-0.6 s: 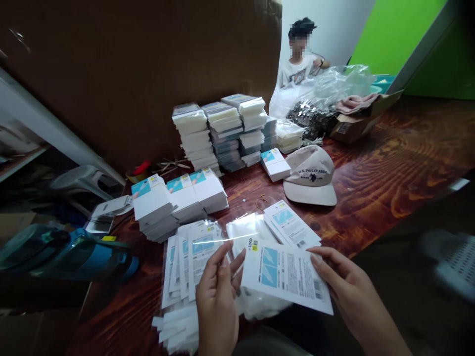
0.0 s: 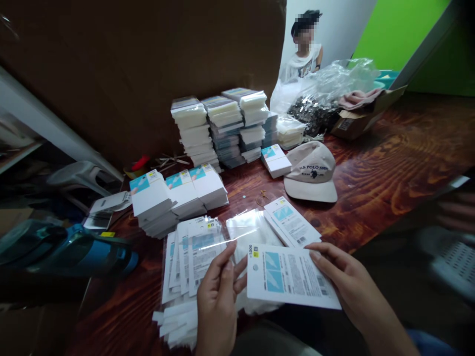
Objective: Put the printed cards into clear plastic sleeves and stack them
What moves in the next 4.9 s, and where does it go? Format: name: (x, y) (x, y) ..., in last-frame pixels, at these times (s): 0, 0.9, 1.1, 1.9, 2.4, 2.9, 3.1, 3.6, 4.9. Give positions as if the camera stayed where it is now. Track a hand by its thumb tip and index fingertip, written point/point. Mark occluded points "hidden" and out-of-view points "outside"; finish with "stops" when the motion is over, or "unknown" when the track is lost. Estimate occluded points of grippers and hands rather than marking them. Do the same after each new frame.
printed card: (291, 276) (271, 264) (267, 267) (262, 262) (253, 274) (251, 269) (253, 269) (234, 284) (191, 263)
clear plastic sleeve: (226, 247) (221, 258) (222, 251) (245, 255) (247, 272) (249, 269) (251, 269) (233, 284) (191, 266)
left hand: (231, 260)/(232, 248) (220, 266)/(212, 248) (203, 257)/(198, 244) (232, 262)/(233, 259) (207, 255)/(212, 250) (223, 260)/(229, 249) (221, 264)/(235, 260) (246, 283)/(252, 275) (173, 268)/(173, 255)
right hand: (311, 253)/(306, 250) (299, 252)/(298, 246) (296, 257)/(294, 252) (302, 258)/(299, 252) (292, 281)/(287, 290) (295, 275)/(291, 286) (291, 275)/(286, 281) (262, 274)/(257, 272) (205, 267)/(214, 243)

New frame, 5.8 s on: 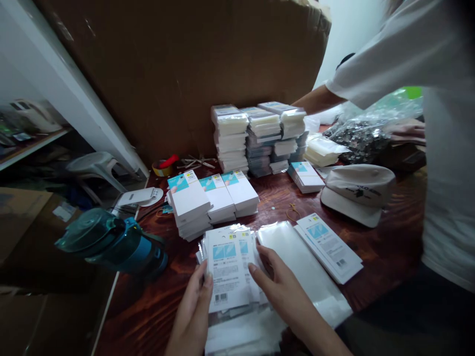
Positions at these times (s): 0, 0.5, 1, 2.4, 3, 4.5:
printed card: (330, 246) (330, 246) (330, 246) (330, 246) (335, 240) (298, 278)
clear plastic sleeve: (301, 272) (301, 272) (301, 272) (301, 272) (308, 274) (301, 282)
left hand: (209, 273)/(210, 261) (202, 269)/(203, 257) (206, 253)/(207, 245) (259, 275)/(243, 254) (284, 266)/(275, 249) (294, 271)/(288, 264)
right hand: (251, 266)/(251, 248) (250, 268)/(250, 248) (245, 262)/(245, 237) (320, 260)/(319, 246) (357, 249)/(356, 243) (334, 292)/(329, 312)

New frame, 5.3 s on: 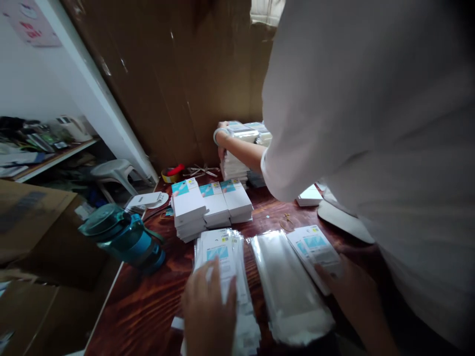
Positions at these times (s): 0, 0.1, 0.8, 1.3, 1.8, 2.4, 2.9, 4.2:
printed card: (321, 254) (320, 253) (341, 347) (308, 343) (292, 306) (271, 294) (256, 272) (229, 264)
clear plastic sleeve: (288, 284) (288, 284) (269, 291) (248, 293) (249, 284) (235, 271) (256, 275) (229, 266)
printed card: hidden hidden (317, 257) (317, 257) (317, 257) (317, 257) (317, 257) (356, 278)
left hand: (233, 279)/(222, 261) (267, 287)/(253, 262) (263, 274)/(249, 248) (247, 290)/(261, 281) (261, 297)/(273, 297) (228, 263)/(234, 257) unknown
right hand: (319, 263)/(330, 256) (319, 263)/(327, 256) (344, 314)/(333, 310) (314, 303)/(309, 305) (305, 280)/(306, 281) (305, 311)/(306, 331) (293, 291)/(284, 282) (385, 285)/(379, 284)

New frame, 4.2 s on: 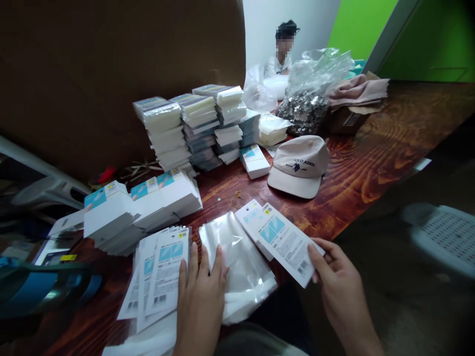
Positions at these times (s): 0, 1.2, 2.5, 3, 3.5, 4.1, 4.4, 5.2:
printed card: (289, 243) (247, 286) (214, 274) (161, 268) (158, 275) stops
clear plastic sleeve: (237, 265) (222, 284) (214, 276) (162, 272) (157, 278) stops
printed card: (252, 222) (252, 222) (252, 222) (252, 222) (263, 228) (290, 293) (266, 284) (238, 309)
clear plastic sleeve: hidden hidden hidden (235, 266) (235, 266) (199, 247) (209, 256) (176, 282)
left hand: (222, 268)/(219, 249) (188, 275)/(200, 261) (201, 288)/(216, 291) (144, 282)/(143, 270) (227, 270)/(222, 248) (214, 256)/(175, 232) (209, 263)/(183, 244) (149, 302)/(152, 271)
right hand: (307, 245)/(308, 242) (264, 269)/(266, 262) (236, 282)/(238, 286) (253, 254)/(260, 243) (275, 236)/(283, 227) (300, 248)/(292, 254) (285, 253)/(279, 256) (270, 282)/(268, 275)

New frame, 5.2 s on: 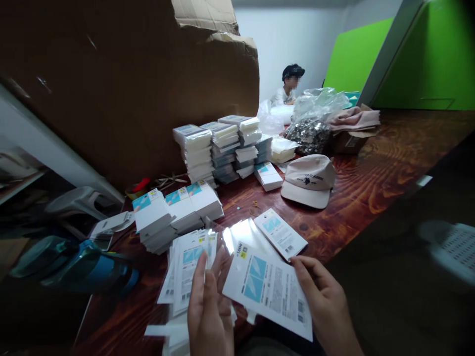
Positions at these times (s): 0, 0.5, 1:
printed card: (269, 289) (264, 285) (263, 309)
clear plastic sleeve: (219, 262) (207, 263) (191, 287)
left hand: (207, 268)/(199, 254) (205, 260)/(169, 251) (198, 302)/(175, 276)
right hand: (295, 265)/(291, 265) (298, 265)/(294, 264) (290, 282)/(287, 277)

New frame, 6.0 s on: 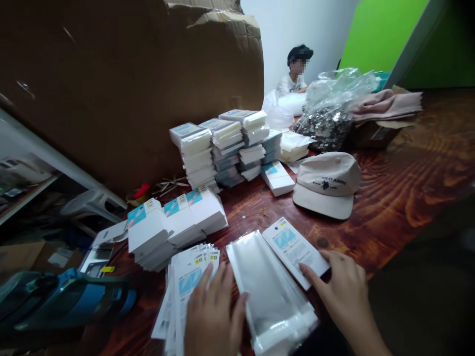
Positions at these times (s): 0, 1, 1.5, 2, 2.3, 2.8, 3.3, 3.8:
printed card: (194, 287) (193, 297) (193, 297) (193, 297) (193, 297) (193, 297) (193, 297) hidden
clear plastic sleeve: (194, 290) (193, 300) (193, 300) (193, 300) (193, 300) (193, 300) (193, 300) hidden
printed card: (296, 249) (303, 245) (311, 304) (283, 289) (273, 310) (253, 299) (225, 286) (192, 292)
clear plastic sleeve: (269, 289) (272, 283) (233, 280) (255, 271) (251, 294) (244, 312) (215, 308) (190, 302)
left hand: (233, 295)/(227, 269) (248, 287)/(242, 264) (232, 273)/(209, 256) (258, 290)/(262, 289) (230, 274)/(229, 270) (244, 293)/(252, 291) (218, 306)/(204, 286) (240, 301)/(228, 275)
right hand: (305, 263)/(318, 252) (328, 251)/(325, 250) (330, 275)/(328, 283) (316, 280)/(314, 286) (316, 309)/(309, 324) unknown

